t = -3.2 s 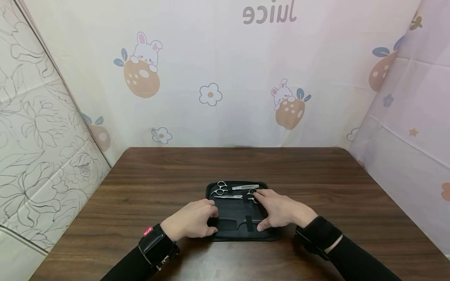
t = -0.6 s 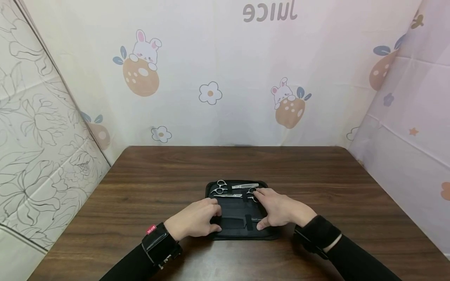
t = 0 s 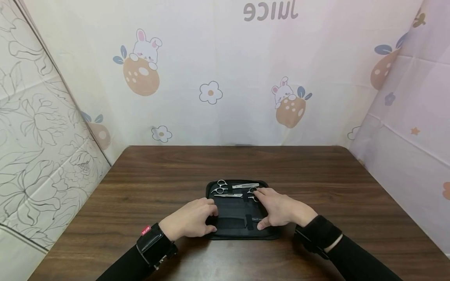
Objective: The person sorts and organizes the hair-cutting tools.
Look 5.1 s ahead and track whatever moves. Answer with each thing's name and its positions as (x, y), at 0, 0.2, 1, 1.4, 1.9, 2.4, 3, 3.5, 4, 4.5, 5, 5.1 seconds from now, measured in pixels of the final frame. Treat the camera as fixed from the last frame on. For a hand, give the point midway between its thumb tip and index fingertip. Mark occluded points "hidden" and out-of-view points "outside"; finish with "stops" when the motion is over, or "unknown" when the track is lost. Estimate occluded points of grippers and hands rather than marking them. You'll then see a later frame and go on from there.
left hand: (222, 226) (222, 226) (225, 227) (225, 227) (224, 226) (231, 215) (228, 201) (224, 192) (220, 186) (220, 184) (219, 188) (219, 188)

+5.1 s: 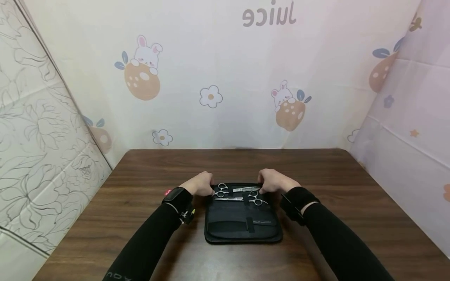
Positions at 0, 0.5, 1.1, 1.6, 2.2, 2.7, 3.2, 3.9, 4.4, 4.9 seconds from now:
black zippered tool case: (242, 212) (242, 212) (241, 209) (240, 203) (240, 199) (240, 196) (239, 194) stops
black tail comb: (241, 226) (241, 226) (240, 223) (239, 217) (240, 213) (239, 209) (239, 206) (238, 199) stops
left hand: (219, 191) (220, 189) (220, 185) (220, 178) (221, 175) (221, 173) (221, 172) (221, 169) (221, 171) (221, 175)
right hand: (266, 189) (267, 187) (267, 185) (267, 179) (268, 177) (269, 174) (268, 172) (268, 168) (269, 172) (269, 176)

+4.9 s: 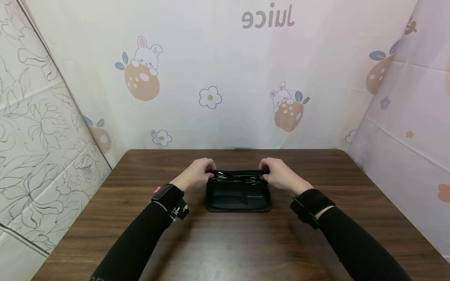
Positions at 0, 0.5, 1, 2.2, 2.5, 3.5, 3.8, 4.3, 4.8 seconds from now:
left hand: (220, 174) (224, 175) (230, 179) (234, 190) (235, 191) (235, 191) (235, 192) (238, 194) (238, 195)
right hand: (268, 176) (265, 174) (263, 176) (257, 188) (257, 190) (256, 190) (256, 191) stops

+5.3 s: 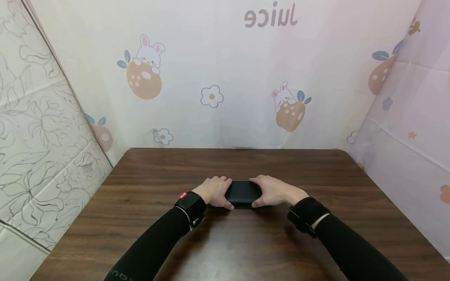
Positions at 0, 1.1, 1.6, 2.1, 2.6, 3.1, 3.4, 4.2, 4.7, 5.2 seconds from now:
right hand: (258, 193) (277, 184) (278, 187) (278, 188) (280, 189) (281, 189) (279, 187) (279, 189) (280, 190) (282, 192)

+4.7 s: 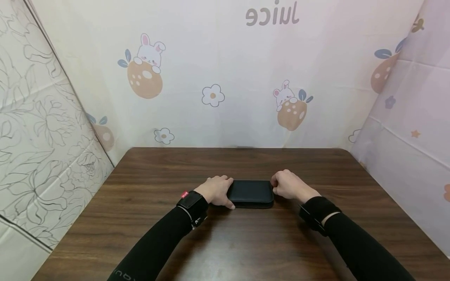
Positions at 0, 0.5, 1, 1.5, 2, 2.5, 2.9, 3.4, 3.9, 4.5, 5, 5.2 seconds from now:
right hand: (282, 190) (284, 192) (284, 193) (284, 193) (284, 193) (284, 194) (285, 196) (285, 197) stops

